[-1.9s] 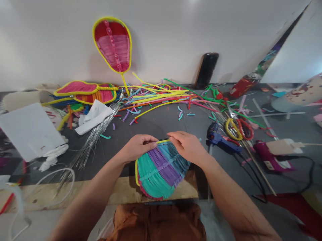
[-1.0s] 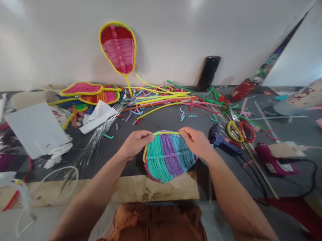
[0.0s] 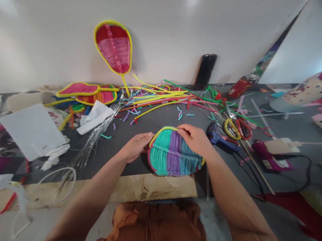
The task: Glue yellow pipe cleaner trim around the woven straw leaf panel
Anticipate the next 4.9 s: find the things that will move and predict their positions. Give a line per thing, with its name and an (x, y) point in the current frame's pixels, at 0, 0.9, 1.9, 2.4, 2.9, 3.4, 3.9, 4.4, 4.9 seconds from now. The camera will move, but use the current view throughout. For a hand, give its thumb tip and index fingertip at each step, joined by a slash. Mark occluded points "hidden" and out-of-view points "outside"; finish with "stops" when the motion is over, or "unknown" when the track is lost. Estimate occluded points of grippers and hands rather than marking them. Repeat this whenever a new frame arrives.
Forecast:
teal, purple and blue woven leaf panel: (175, 153) (160, 128) (168, 137) (164, 177) (163, 177) (161, 178) (161, 179) (163, 175) (165, 159)
left hand: (156, 134)/(160, 141) (142, 124)/(139, 127) (132, 116)/(142, 126) (161, 143)/(162, 145) (159, 143)/(159, 147) (161, 145)/(158, 148) (161, 145)/(159, 148) (159, 142)/(158, 145) (156, 144)/(155, 144)
right hand: (178, 130)/(175, 131) (207, 113)/(200, 112) (193, 117)/(192, 123) (166, 141)/(170, 149) (166, 142)/(165, 145) (166, 142)/(162, 144) (164, 142)/(164, 147) (166, 140)/(167, 146) (177, 128)/(176, 132)

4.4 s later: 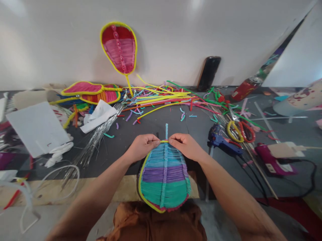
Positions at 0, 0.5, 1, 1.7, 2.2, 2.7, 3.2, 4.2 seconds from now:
teal, purple and blue woven leaf panel: (165, 175) (167, 159) (166, 158) (166, 158) (166, 158) (166, 158) (166, 158) (161, 162)
left hand: (162, 142)/(160, 145) (159, 144)/(158, 144) (153, 132)/(153, 129) (175, 151)/(180, 134) (152, 213)/(164, 205) (139, 205)/(146, 197) (159, 201)/(160, 180) (140, 173)/(137, 154)
right hand: (169, 140)/(170, 146) (180, 129)/(178, 133) (182, 127)/(180, 126) (175, 151)/(181, 157) (161, 213)/(152, 218) (204, 194)/(201, 193) (211, 169)/(207, 157) (179, 143)/(178, 135)

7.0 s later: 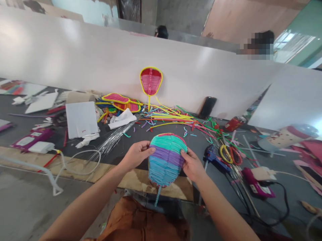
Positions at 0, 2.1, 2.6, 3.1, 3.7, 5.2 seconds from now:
teal, purple and blue woven leaf panel: (166, 159) (171, 147) (170, 149) (171, 148) (171, 145) (182, 154)
pink and red petal with yellow trim: (151, 81) (146, 76) (137, 72) (141, 75) (152, 82) (153, 81)
left hand: (156, 148)/(156, 149) (151, 90)/(144, 82) (143, 83)/(141, 91) (146, 89)/(143, 84) (147, 99)/(146, 87) (188, 128)/(179, 131)
right hand: (181, 150)/(180, 146) (191, 138)/(188, 137) (188, 140)/(186, 138) (188, 138)/(186, 138) (190, 137)/(188, 138) (193, 138)/(186, 138)

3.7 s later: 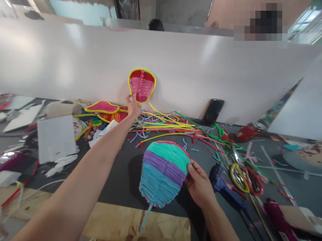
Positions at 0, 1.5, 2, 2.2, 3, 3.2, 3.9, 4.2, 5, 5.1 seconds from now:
teal, purple and blue woven leaf panel: (164, 172) (175, 191) (156, 184) (155, 180) (152, 185) (152, 185) (148, 189) (145, 195) stops
yellow pipe cleaner: (167, 135) (167, 135) (167, 135) (167, 135) (167, 135) (167, 135) (199, 129) (219, 178) (213, 207) (215, 207)
left hand: (138, 107)/(136, 93) (179, 164)/(170, 161) (151, 158)/(146, 158) (147, 157)/(144, 159) (141, 157)/(148, 154) (140, 157)/(148, 154) (150, 170)/(153, 161) (145, 165)/(146, 160) (142, 146)/(145, 147) (133, 139)/(136, 137)
right hand: (188, 164)/(185, 161) (192, 164)/(183, 162) (180, 178)/(175, 181) (174, 182)/(172, 182) (181, 168)/(178, 164) (169, 151)/(163, 148) (198, 137)/(189, 131) (210, 174)/(202, 165) (210, 212)/(200, 202) (214, 213)/(203, 204)

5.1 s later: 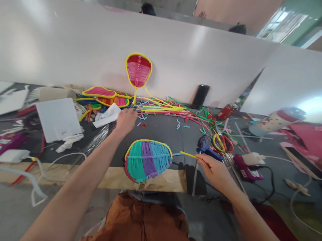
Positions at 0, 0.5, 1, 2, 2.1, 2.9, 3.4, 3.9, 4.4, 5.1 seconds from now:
teal, purple and blue woven leaf panel: (148, 159) (149, 163) (148, 160) (157, 165) (156, 166) (152, 167) (150, 167) (151, 167) (150, 168) (155, 157)
yellow pipe cleaner: (201, 159) (196, 159) (191, 145) (188, 151) (188, 151) (189, 154) (188, 153) (187, 151) (187, 150) (179, 151)
left hand: (134, 118)/(137, 117) (169, 150)/(173, 151) (152, 133)/(151, 137) (159, 141)/(161, 138) (160, 142)/(161, 141) (158, 141)/(158, 142) (158, 142)/(158, 143) (159, 142)/(159, 144) (159, 142)/(158, 146) (154, 133)/(152, 136)
right hand: (201, 160)/(193, 157) (192, 158)/(186, 157) (182, 141)/(176, 140) (166, 139)/(168, 144) (165, 139)/(168, 145) (169, 137)/(165, 137) (165, 144)/(161, 144) (165, 145)/(161, 145) (164, 145)/(161, 145) (164, 144)/(161, 140)

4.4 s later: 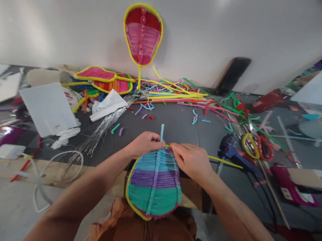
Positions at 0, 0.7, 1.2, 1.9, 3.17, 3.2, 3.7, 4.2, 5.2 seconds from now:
teal, purple and blue woven leaf panel: (154, 181) (161, 167) (160, 168) (164, 176) (161, 178) (161, 178) (161, 178) (161, 178) (162, 174)
yellow pipe cleaner: (205, 156) (193, 155) (192, 156) (205, 145) (175, 96) (173, 93) (153, 106) (155, 103) (147, 108)
blue hot glue gun: (235, 154) (235, 154) (235, 154) (235, 154) (235, 154) (235, 154) (233, 152) (233, 136) (187, 140)
left hand: (168, 145)/(166, 148) (161, 132)/(158, 135) (160, 135)/(161, 136) (161, 140)/(165, 139) (155, 128)/(157, 128) (154, 128)/(156, 126) (154, 130)/(161, 125) (157, 131)/(162, 132) (159, 139)/(161, 143)
right hand: (175, 148)/(170, 146) (175, 146)/(170, 139) (176, 145)/(170, 140) (190, 137)/(181, 133) (237, 149)/(231, 136) (241, 153)/(235, 139) (236, 160)/(240, 140) (230, 138)/(220, 138) (188, 145)/(192, 155)

